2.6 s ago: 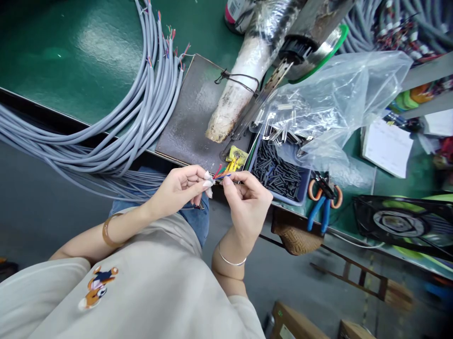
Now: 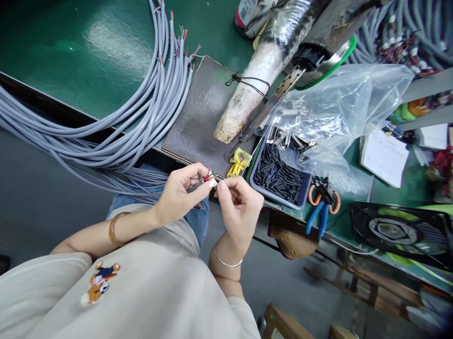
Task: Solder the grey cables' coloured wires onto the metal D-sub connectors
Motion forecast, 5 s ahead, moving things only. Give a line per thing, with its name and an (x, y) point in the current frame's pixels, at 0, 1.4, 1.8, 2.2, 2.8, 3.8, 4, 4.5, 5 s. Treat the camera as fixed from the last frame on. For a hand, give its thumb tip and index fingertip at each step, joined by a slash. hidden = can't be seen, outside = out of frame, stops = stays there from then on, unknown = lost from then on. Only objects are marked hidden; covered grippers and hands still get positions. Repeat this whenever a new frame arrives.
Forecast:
grey cable with coloured wires: (209, 178) (199, 220) (203, 202) (207, 190) (203, 171) (206, 180) (207, 183) (207, 175) (211, 164)
metal D-sub connector: hidden hidden hidden hidden (315, 154) (223, 174) (227, 179) (228, 174) (231, 167)
left hand: (220, 184)/(209, 186) (207, 232)/(196, 228) (215, 214)/(201, 211) (219, 200)/(203, 199) (214, 183)/(200, 179) (211, 185)/(214, 188) (213, 186)/(215, 191) (216, 180)/(213, 181) (220, 173)/(209, 170)
right hand: (218, 183)/(216, 195) (287, 127)/(278, 123) (354, 142)/(350, 125) (302, 172)/(296, 176) (316, 159)/(316, 163) unknown

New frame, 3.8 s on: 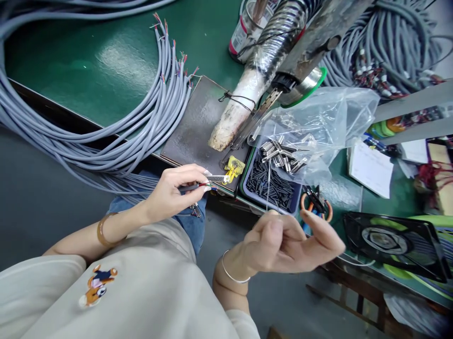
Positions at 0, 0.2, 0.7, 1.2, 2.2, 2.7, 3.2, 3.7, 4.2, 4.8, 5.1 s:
grey cable with coloured wires: (201, 185) (202, 187) (202, 179) (206, 170) (212, 161) (212, 162) (211, 161) (211, 161) (210, 161) (210, 165) (210, 165)
metal D-sub connector: (217, 179) (220, 183) (222, 179) (225, 173) (228, 165) (228, 169) (226, 164) (224, 166) stops
left hand: (206, 188)/(208, 192) (207, 189)/(209, 194) (210, 184)/(208, 185) (214, 178)/(204, 175) (222, 167)/(209, 167) (222, 169)/(210, 169) (222, 167)/(212, 167) (222, 168)/(209, 168) (220, 168)/(208, 168) (217, 173)/(210, 173) (215, 171)/(208, 172)

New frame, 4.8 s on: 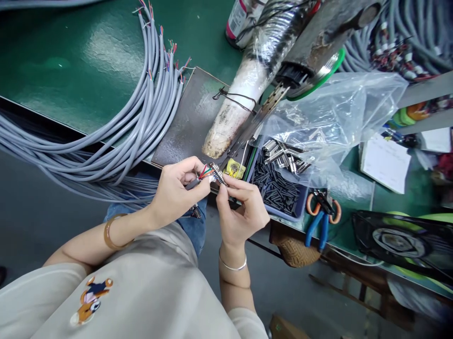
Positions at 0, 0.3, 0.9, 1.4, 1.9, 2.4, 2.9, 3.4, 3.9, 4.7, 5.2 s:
grey cable with coloured wires: (204, 174) (204, 174) (205, 168) (204, 175) (201, 189) (200, 189) (202, 198) (199, 201) (202, 203) (200, 198) (156, 195)
metal D-sub connector: (218, 175) (219, 174) (221, 170) (219, 174) (217, 193) (214, 189) (212, 194) (216, 198) (217, 196) (216, 197) (184, 201)
thin solder wire: (243, 156) (245, 154) (245, 153) (246, 153) (251, 168) (257, 186) (249, 193) (240, 199) hidden hidden hidden
left hand: (212, 182)/(204, 184) (210, 180)/(202, 183) (211, 174)/(205, 179) (215, 181)/(205, 182) (210, 197)/(202, 198) (206, 202)/(201, 191) (208, 210)/(208, 202) (204, 205)/(205, 204) (203, 203)/(205, 204) (204, 206)/(193, 200) (161, 207)/(155, 196)
right hand: (221, 186)/(222, 193) (221, 185)/(222, 193) (218, 179)/(220, 184) (217, 185)/(220, 192) (227, 200)/(224, 199) (238, 215)/(232, 217) (212, 202)/(210, 200) (198, 212)/(195, 208) (212, 211)/(211, 206) (278, 218)/(256, 218) unknown

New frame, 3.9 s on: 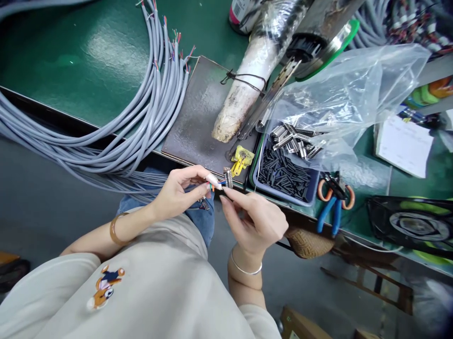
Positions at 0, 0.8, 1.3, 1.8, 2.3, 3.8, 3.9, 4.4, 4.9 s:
grey cable with coloured wires: (213, 186) (211, 182) (168, 182) (205, 177) (200, 178) (220, 159) (220, 156) stops
metal D-sub connector: (229, 179) (227, 180) (195, 186) (220, 174) (216, 174) (230, 155) stops
left hand: (215, 187)/(216, 188) (217, 188)/(204, 185) (175, 189)/(166, 184) (216, 184)/(198, 177) (198, 184)/(198, 183) (223, 164)/(215, 166) (225, 163)/(217, 165) (223, 167)/(215, 167) (225, 162)/(215, 164)
right hand: (224, 195)/(223, 189) (292, 194)/(269, 197) unknown

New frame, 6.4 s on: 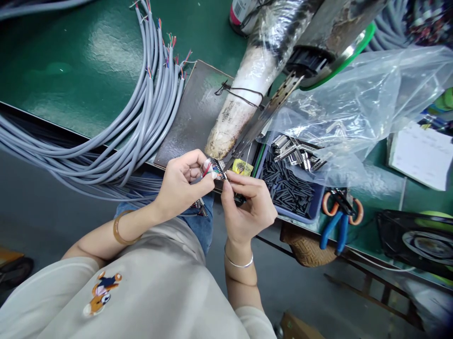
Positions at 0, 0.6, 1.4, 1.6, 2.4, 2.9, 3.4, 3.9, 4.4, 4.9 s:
grey cable with coloured wires: (207, 169) (210, 173) (206, 178) (206, 176) (208, 182) (207, 190) (197, 195) (207, 176) (209, 170) (209, 175)
metal D-sub connector: (219, 169) (220, 170) (218, 173) (219, 170) (220, 175) (218, 182) (218, 184) (218, 171) (223, 168) (222, 173)
left hand: (223, 178)/(208, 176) (227, 184)/(208, 175) (213, 181)/(206, 184) (212, 178)/(206, 182) (217, 190)/(213, 184) (211, 203)/(210, 195) (211, 192)/(205, 186) (215, 181)/(205, 181) (220, 176)/(207, 176) (222, 184)/(206, 181)
right hand: (224, 182)/(226, 189) (226, 182)/(227, 188) (223, 186)/(225, 192) (223, 183)/(225, 189) (228, 186)/(230, 191) (228, 196)/(226, 196) (234, 199)/(239, 202) (223, 187)/(224, 193) (224, 181)/(228, 186) (225, 194)/(229, 200)

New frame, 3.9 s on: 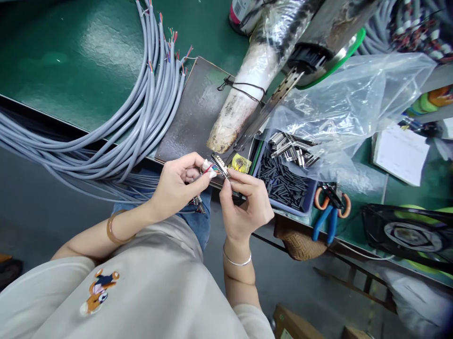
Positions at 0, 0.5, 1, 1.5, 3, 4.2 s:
grey cable with coloured wires: (209, 170) (211, 165) (211, 169) (213, 195) (212, 182) (213, 164)
metal D-sub connector: (220, 166) (225, 163) (224, 167) (230, 197) (221, 177) (222, 165)
thin solder wire: hidden hidden (248, 153) hidden (261, 179) (251, 151)
left hand: (217, 175)/(207, 175) (222, 170)/(209, 171) (225, 177)/(208, 175) (221, 197)/(209, 191) (222, 192)/(210, 189) (221, 176)/(208, 172)
right hand: (225, 181)/(226, 187) (225, 175)/(229, 180) (227, 188)/(230, 193) (233, 190)/(238, 197) (264, 195)/(269, 201) (223, 179)/(226, 187)

